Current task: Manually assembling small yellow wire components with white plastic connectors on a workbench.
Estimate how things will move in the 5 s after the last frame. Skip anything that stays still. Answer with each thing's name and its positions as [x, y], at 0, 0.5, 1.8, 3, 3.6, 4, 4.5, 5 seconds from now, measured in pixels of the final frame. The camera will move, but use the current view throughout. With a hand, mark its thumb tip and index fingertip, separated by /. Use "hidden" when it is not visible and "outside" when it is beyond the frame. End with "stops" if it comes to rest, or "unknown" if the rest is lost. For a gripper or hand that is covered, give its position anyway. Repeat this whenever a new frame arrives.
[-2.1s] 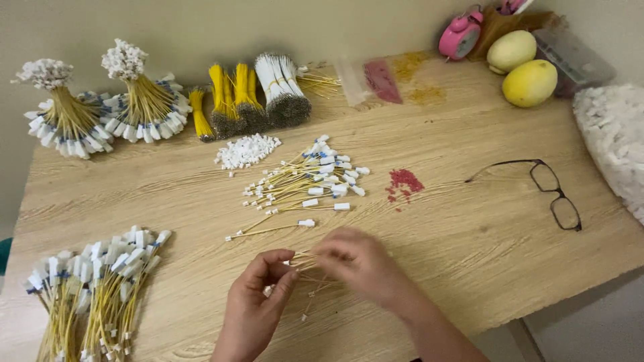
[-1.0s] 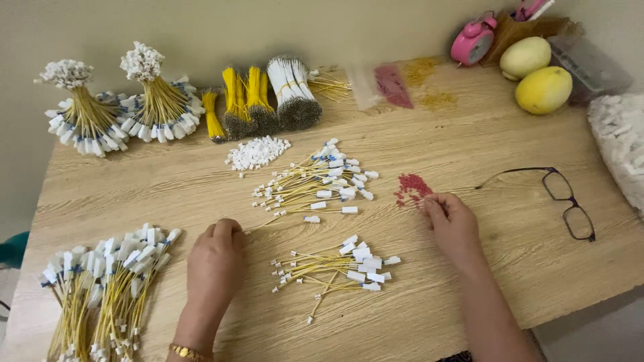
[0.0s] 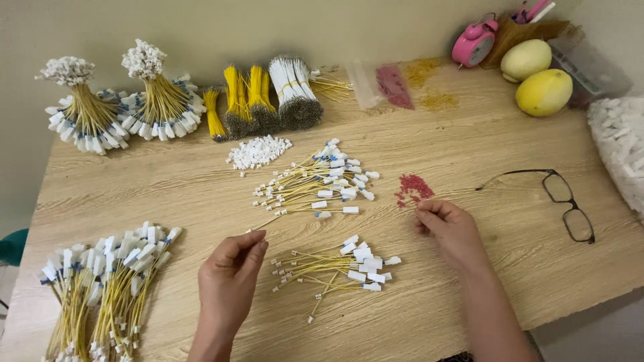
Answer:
yellow wire with white connectors: [289, 220] [308, 256] [325, 264] hidden hidden hidden hidden hidden
yellow wire with white connectors: hidden hidden hidden hidden hidden [313, 194] [313, 199] [307, 238]
left hand: [263, 246]/[263, 237] [274, 247]/[274, 245] [287, 265]/[282, 246] [274, 192]/[271, 185] [285, 175]/[284, 166] [259, 205]/[256, 200] [283, 212]/[278, 210] [271, 243]/[274, 238]
right hand: [422, 212]/[418, 209] [332, 244]/[327, 239] [304, 269]/[299, 262] [367, 184]/[370, 185] [367, 182]/[370, 177] [369, 177]/[368, 168] [358, 191]/[356, 184] [297, 246]/[290, 238]

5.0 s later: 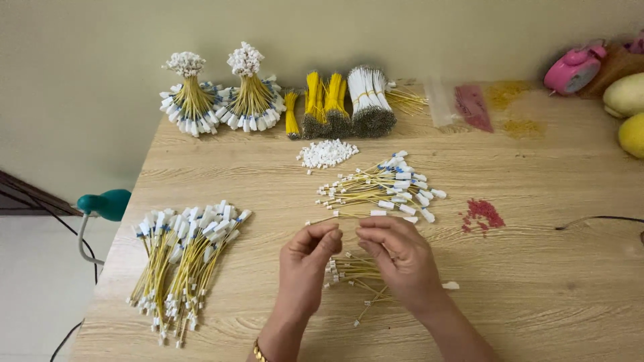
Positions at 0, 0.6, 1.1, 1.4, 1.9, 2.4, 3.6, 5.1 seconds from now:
yellow wire with white connectors: [372, 237] [378, 259] [381, 265] [384, 267] [381, 263] hidden hidden hidden
left hand: [336, 236]/[339, 232] [337, 255]/[333, 242] [341, 260]/[339, 246] [340, 264]/[336, 244] [340, 266]/[342, 250] [317, 222]/[316, 216] [337, 207]/[332, 204] [353, 264]/[347, 251]
right hand: [363, 244]/[357, 234] [351, 260]/[346, 250] [352, 265]/[351, 256] [359, 269]/[352, 261] [358, 269]/[356, 260] [497, 231]/[501, 227] [541, 223]/[534, 224] [366, 268]/[367, 259]

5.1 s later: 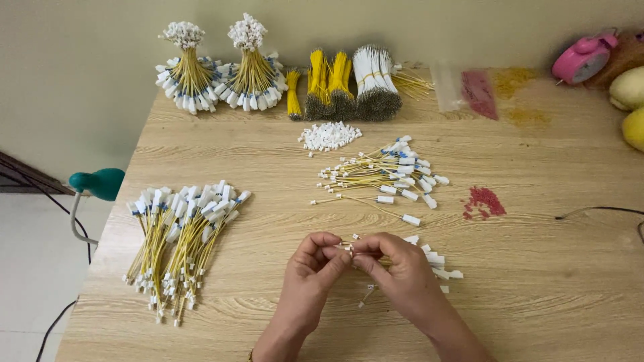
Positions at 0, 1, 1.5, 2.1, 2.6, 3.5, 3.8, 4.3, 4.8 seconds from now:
yellow wire with white connectors: [377, 206] [377, 206] [380, 211] [372, 212] [373, 207] [373, 244] [379, 248] [382, 246] [386, 252]
left hand: [344, 255]/[338, 241] [348, 258]/[344, 245] [333, 210]/[332, 199] [341, 201]/[337, 200] [338, 203]/[335, 201] [341, 235]/[343, 229] [338, 240]/[342, 231] [349, 250]/[344, 230] [352, 253]/[349, 232]
right hand: [357, 259]/[358, 249] [368, 255]/[366, 251] [487, 223]/[488, 220] [495, 222]/[496, 223] [493, 228]/[496, 226] [386, 241]/[379, 232] [366, 247]/[361, 237] [361, 254]/[359, 246] [362, 259]/[358, 250]

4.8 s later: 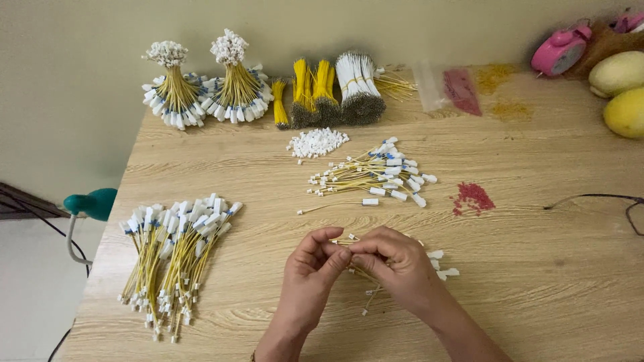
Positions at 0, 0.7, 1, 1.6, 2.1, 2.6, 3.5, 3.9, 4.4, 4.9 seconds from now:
yellow wire with white connectors: [337, 203] [337, 203] [337, 203] [355, 227] [359, 227] [379, 234] [373, 238] [376, 239] [374, 233] [374, 233]
left hand: [346, 254]/[343, 233] [349, 256]/[347, 239] [302, 219]/[296, 206] [299, 215]/[295, 215] [327, 238]/[329, 231] [338, 253]/[333, 241] [335, 265]/[332, 243] [337, 269]/[338, 251] [333, 236]/[326, 222] [356, 169]/[359, 165]
right hand: [356, 260]/[351, 251] [408, 225]/[404, 220] [492, 216]/[497, 216] [482, 219]/[488, 220] [393, 239]/[388, 231] [352, 255]/[347, 243] [358, 265]/[348, 259] [355, 268]/[348, 261] [450, 198]/[456, 193] [450, 195]/[456, 192]

